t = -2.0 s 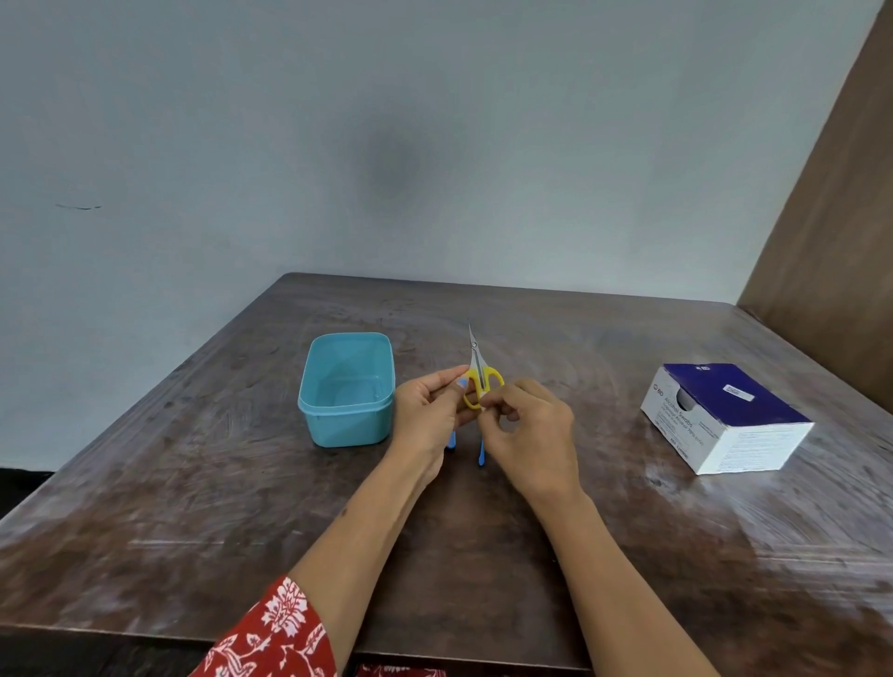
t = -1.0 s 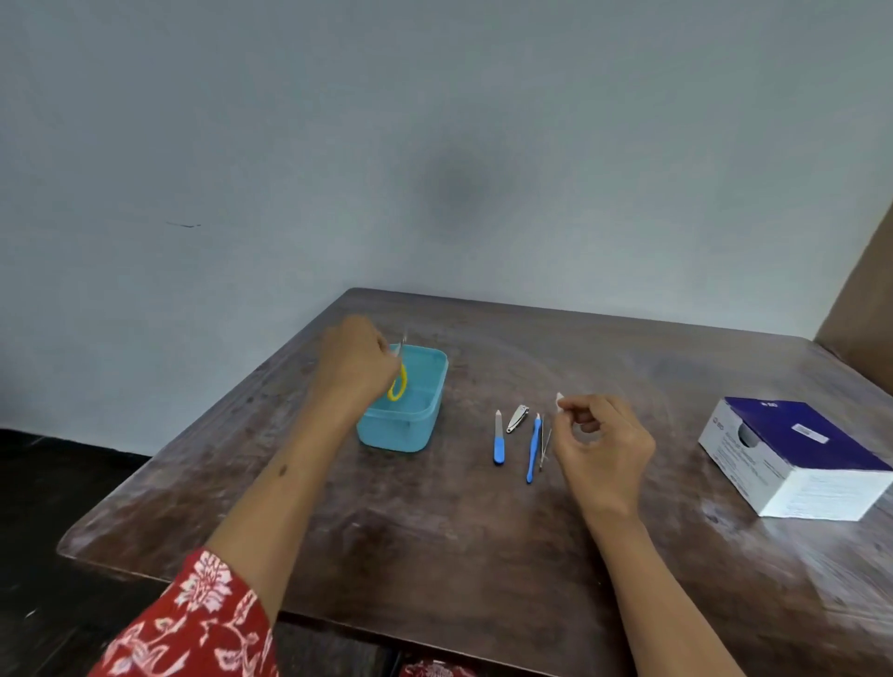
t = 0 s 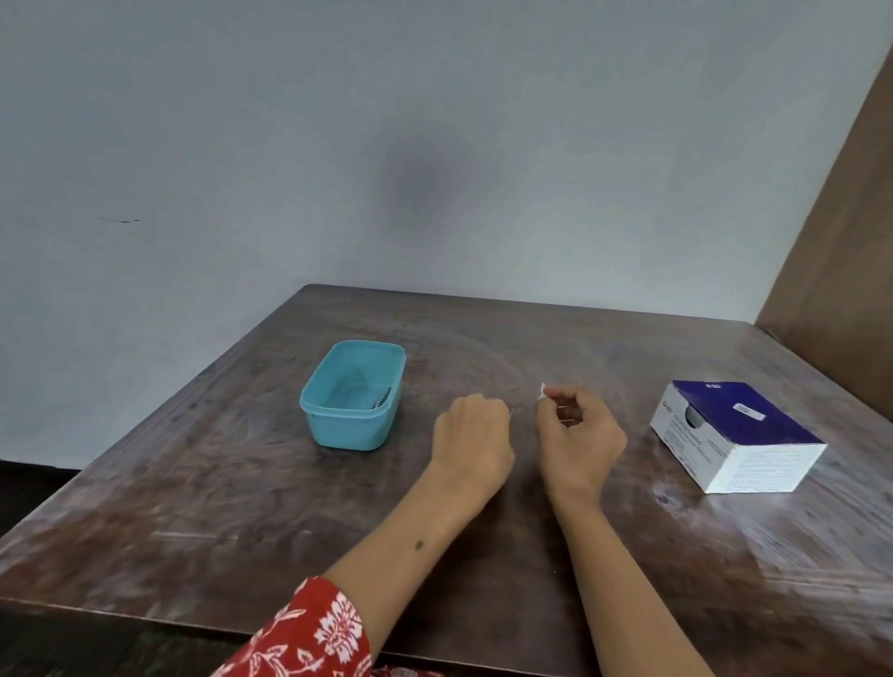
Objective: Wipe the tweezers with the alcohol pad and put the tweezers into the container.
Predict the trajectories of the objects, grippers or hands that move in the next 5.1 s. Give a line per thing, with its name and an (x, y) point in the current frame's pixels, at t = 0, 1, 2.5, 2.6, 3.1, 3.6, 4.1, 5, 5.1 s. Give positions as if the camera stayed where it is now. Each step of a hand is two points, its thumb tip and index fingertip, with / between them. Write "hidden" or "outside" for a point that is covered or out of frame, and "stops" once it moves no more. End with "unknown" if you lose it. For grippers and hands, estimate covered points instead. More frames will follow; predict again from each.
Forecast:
white alcohol pad: (543, 391) (578, 398) (493, 379) (497, 376) (493, 380) (492, 381) (495, 381) (475, 399) (478, 397)
metal tweezers: hidden (529, 390) (495, 375) (499, 379) (494, 377) (498, 363) (497, 368) (472, 374) (475, 375)
left hand: (497, 424)/(494, 419) (501, 409)/(507, 394) (494, 417)/(497, 389) (497, 418)/(497, 386) (495, 418)/(487, 368) (496, 409)/(464, 363) (505, 419)/(478, 377) (478, 374)/(479, 364) (482, 375)/(483, 365)
right hand: (546, 398)/(542, 386) (591, 399)/(601, 389) (500, 382)/(508, 371) (504, 378)/(521, 364) (494, 389)/(527, 363) (493, 390)/(525, 369) (495, 389)/(527, 362) (469, 398)/(471, 397) (471, 395)/(473, 393)

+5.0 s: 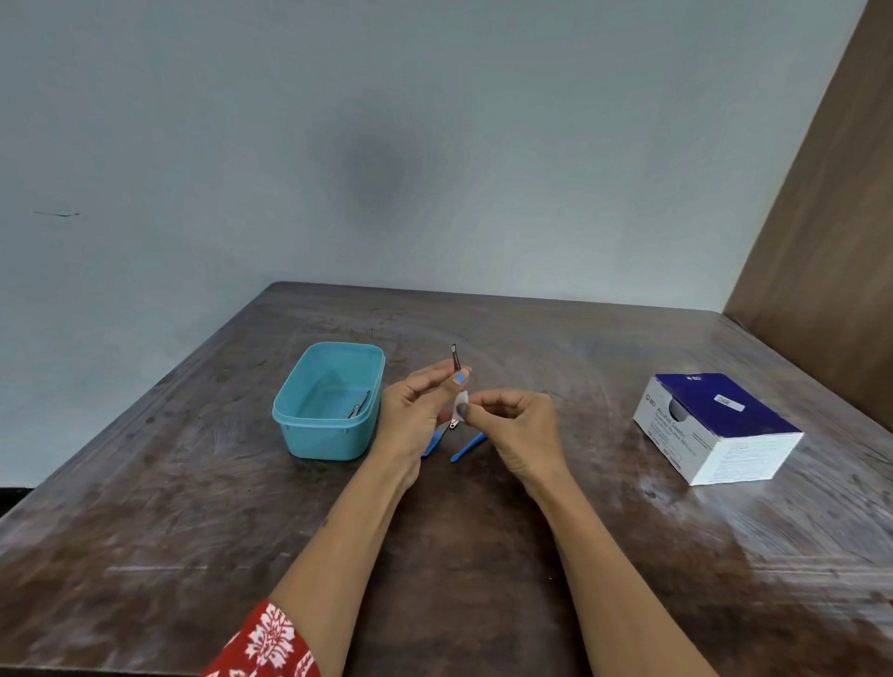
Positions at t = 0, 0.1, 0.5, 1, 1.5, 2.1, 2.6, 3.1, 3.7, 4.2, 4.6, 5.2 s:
white alcohol pad: (460, 402) (464, 400) (460, 407) (460, 405) (464, 407) (458, 417) (468, 405) (504, 372) (487, 374) (508, 380) (513, 392) (488, 382)
metal tweezers: (458, 377) (461, 377) (461, 378) (459, 377) (462, 373) (461, 375) (469, 374) (471, 378) (483, 385) (490, 390) (493, 394) (484, 389)
left hand: (462, 376)/(463, 365) (467, 376)/(467, 366) (466, 377)/(469, 368) (466, 376)/(469, 367) (464, 379)/(467, 371) (461, 376)/(462, 369) (470, 385)/(473, 379) (472, 394)/(474, 385) (480, 403)/(482, 389) (486, 409)/(491, 397) (489, 413)/(490, 399) (480, 407)/(486, 397)
right hand: (455, 402)/(457, 400) (456, 398)/(458, 397) (455, 414)/(452, 414) (456, 411)/(454, 412) (460, 410)/(458, 412) (452, 420)/(452, 425) (461, 409)/(458, 411) (504, 379)/(503, 374) (494, 378)/(483, 375) (506, 379)/(503, 381) (517, 387)/(507, 382) (499, 385)/(502, 367)

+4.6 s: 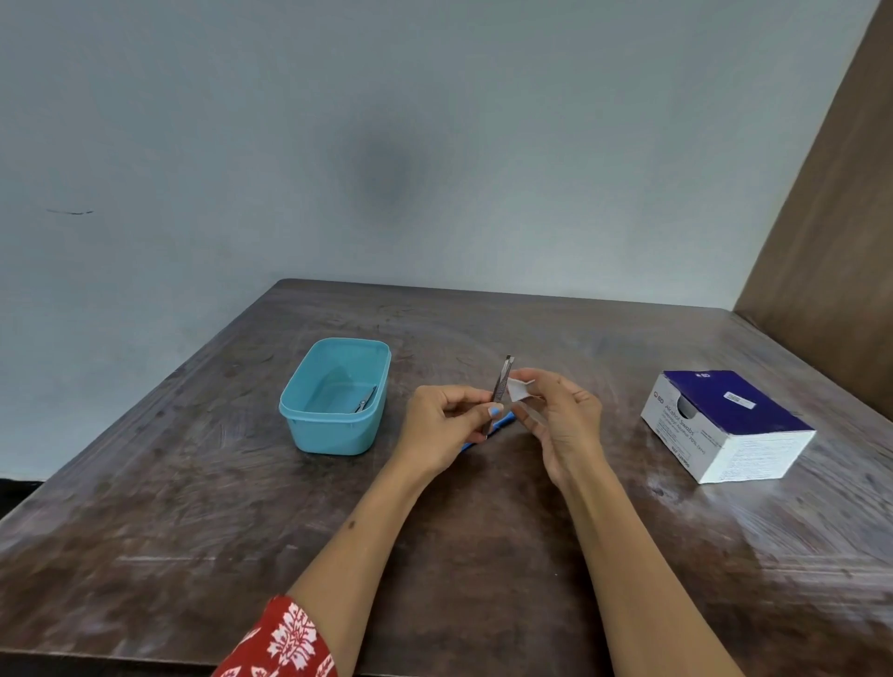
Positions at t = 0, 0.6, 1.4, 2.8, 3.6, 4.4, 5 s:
white alcohol pad: (519, 388) (494, 377) (498, 373) (489, 381) (501, 374) stops
left hand: (495, 409)/(496, 395) (486, 402)/(492, 393) (496, 414)/(499, 403) (492, 411)/(496, 395) (500, 424)/(505, 410) stops
right hand: (524, 383)/(514, 377) (505, 380)/(509, 362) (495, 382)/(520, 367) (486, 390)/(493, 380) (496, 382)/(506, 370) (500, 375)/(501, 373) (497, 377)/(497, 375)

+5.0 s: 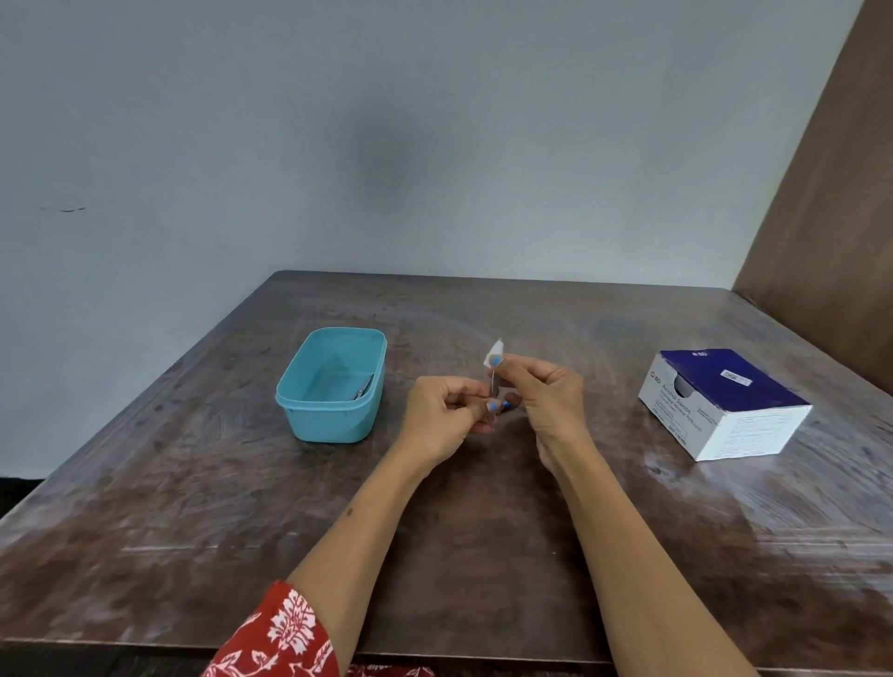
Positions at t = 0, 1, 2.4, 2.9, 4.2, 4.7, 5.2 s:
white alcohol pad: (494, 353) (503, 350) (492, 358) (469, 389) (469, 390) (485, 405) (523, 375)
metal tweezers: (493, 382) (500, 385) (496, 354) (468, 360) (467, 362) (467, 356) (346, 323)
left hand: (493, 407)/(498, 393) (500, 412)/(505, 398) (487, 389)/(488, 381) (470, 361)/(468, 353) (469, 359)/(466, 351) (470, 347)/(469, 340) (360, 302)/(354, 323)
right hand: (493, 361)/(493, 359) (500, 356)/(503, 356) (486, 364)/(491, 363) (462, 397)/(463, 399) (463, 397)/(465, 397) (479, 412)/(482, 409) (519, 372)/(524, 384)

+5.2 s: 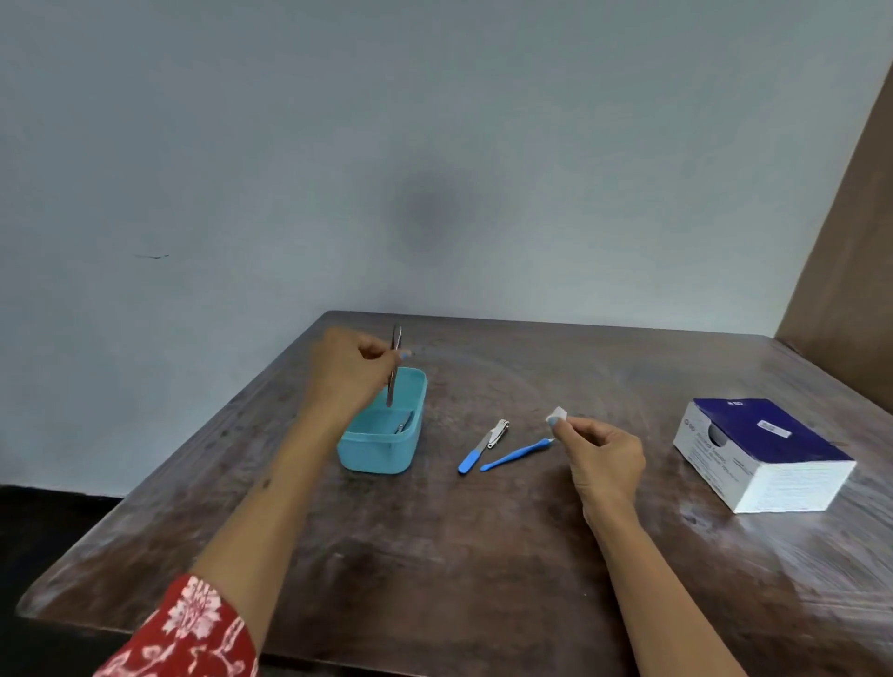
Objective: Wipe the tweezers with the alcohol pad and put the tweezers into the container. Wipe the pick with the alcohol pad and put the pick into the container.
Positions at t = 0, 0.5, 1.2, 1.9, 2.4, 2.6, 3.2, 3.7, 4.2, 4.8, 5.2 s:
white alcohol pad: (555, 417) (557, 416) (574, 402) (552, 389) (537, 393) (528, 394) (523, 391) (526, 389) (531, 390) (520, 400) (518, 396)
metal tweezers: (393, 364) (394, 422) (386, 422) stops
blue plastic pick: (518, 454) (518, 454) (556, 443) (530, 383) (527, 394) (523, 394) (523, 388) (527, 385) (530, 394) (522, 379) (520, 376)
left hand: (407, 345)/(400, 364) (392, 411)/(381, 407) (512, 449)/(515, 448) (520, 407)/(522, 383) (524, 413)/(521, 392) (519, 414)/(518, 391) (522, 419)/(523, 398) (522, 422)/(528, 410) (525, 432)/(532, 420) (521, 428)/(528, 424) (522, 423)/(528, 417)
right hand: (551, 414)/(556, 426) (555, 412)/(555, 420) (577, 405)/(576, 400) (557, 399)/(570, 389) (539, 393)/(536, 383) (528, 393)/(525, 381) (518, 399)/(528, 386) (550, 382)/(536, 387) (526, 394)/(561, 383) (514, 402)/(530, 395) (515, 394)/(521, 399)

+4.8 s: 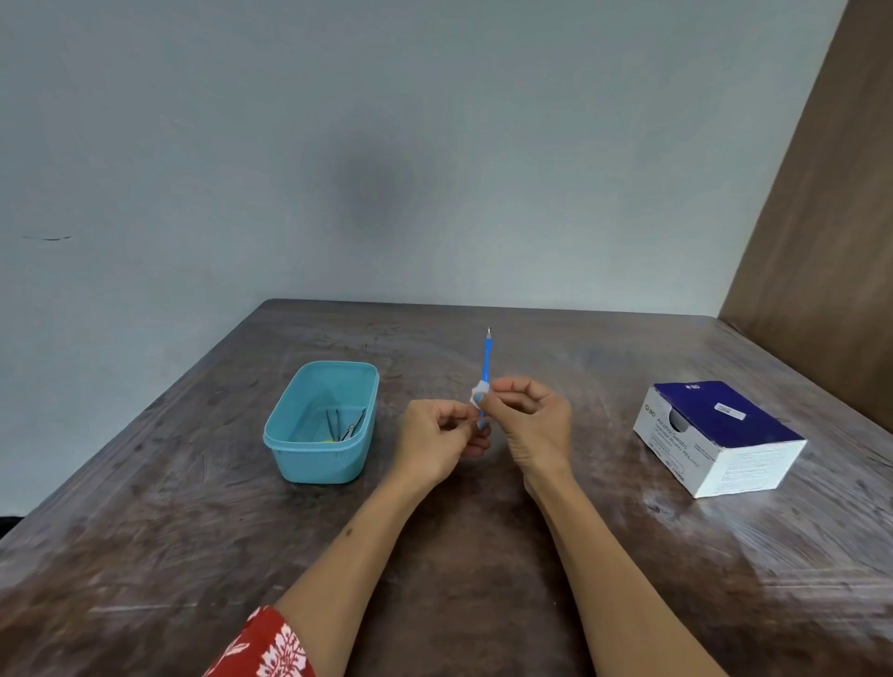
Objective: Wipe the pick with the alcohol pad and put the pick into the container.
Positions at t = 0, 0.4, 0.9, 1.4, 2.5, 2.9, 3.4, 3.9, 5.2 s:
white alcohol pad: (480, 394) (479, 389) (493, 377) (485, 384) (508, 372) (506, 370) (481, 377) (516, 368) (475, 386)
blue plastic pick: (484, 380) (485, 377) (496, 384) (489, 378) (502, 413) (500, 412) (484, 393) (505, 411) (479, 382)
left hand: (482, 423)/(489, 419) (483, 418)/(489, 412) (494, 431)/(498, 424) (486, 424)/(492, 420) (501, 444)/(502, 439) (495, 444)/(498, 441) (479, 423)/(488, 419) (499, 443)/(501, 443) (470, 417)/(484, 412)
right hand: (475, 396)/(491, 388) (475, 387)/(482, 392) (489, 377)/(496, 382) (481, 386)/(485, 390) (505, 371)/(508, 373) (505, 368)/(506, 373) (476, 378)/(482, 382) (514, 365)/(518, 367) (471, 389)/(472, 388)

